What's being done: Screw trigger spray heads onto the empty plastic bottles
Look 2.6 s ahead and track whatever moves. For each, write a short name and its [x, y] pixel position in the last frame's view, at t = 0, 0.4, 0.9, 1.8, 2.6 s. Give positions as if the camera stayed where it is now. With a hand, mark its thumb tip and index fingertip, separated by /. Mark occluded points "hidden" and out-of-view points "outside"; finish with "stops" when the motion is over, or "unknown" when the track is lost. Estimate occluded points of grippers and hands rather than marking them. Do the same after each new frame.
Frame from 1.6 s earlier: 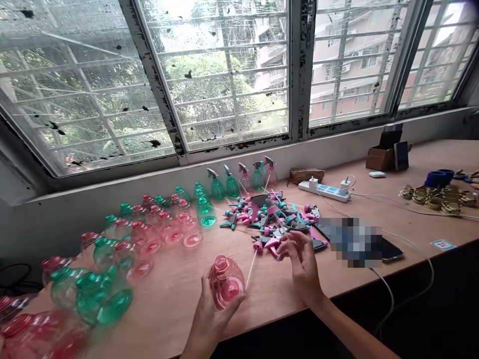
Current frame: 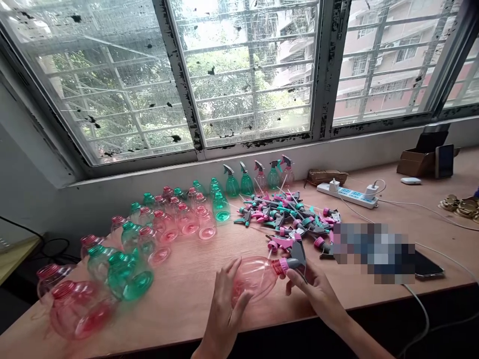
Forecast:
pink and gray trigger spray head: [293, 256] [295, 257] [298, 267] stops
left hand: [247, 288]/[241, 260] [256, 292]/[234, 256] [257, 297]/[232, 255] [253, 299]/[234, 256] [253, 298]/[229, 254]
right hand: [288, 268]/[283, 267] [285, 269]/[280, 256] [277, 274]/[288, 292] [279, 278]/[281, 287] [280, 274]/[283, 289]

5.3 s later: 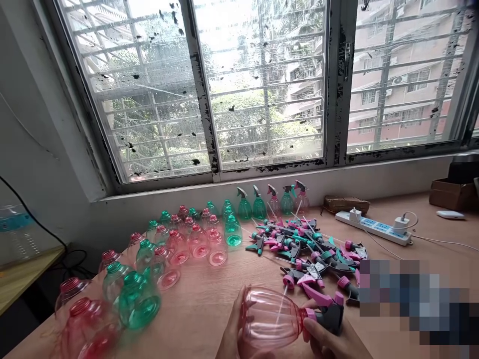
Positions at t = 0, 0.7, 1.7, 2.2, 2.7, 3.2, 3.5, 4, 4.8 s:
pink translucent plastic bottle: [269, 318] [275, 316] [277, 318] [278, 319] [279, 324] [281, 322] [283, 321] [283, 323] [279, 324]
pink and gray trigger spray head: [326, 313] [330, 310] [333, 311] stops
left hand: [264, 358]/[246, 288] [272, 350]/[245, 285] [270, 355]/[248, 287] [271, 356]/[249, 289] outside/[252, 291] stops
right hand: [304, 313]/[301, 312] [307, 312]/[306, 308] [308, 310]/[309, 313] [309, 308]/[311, 315] [311, 306]/[313, 315] [313, 304]/[316, 318] [314, 302]/[319, 319] [313, 303]/[319, 320] [312, 307]/[314, 319]

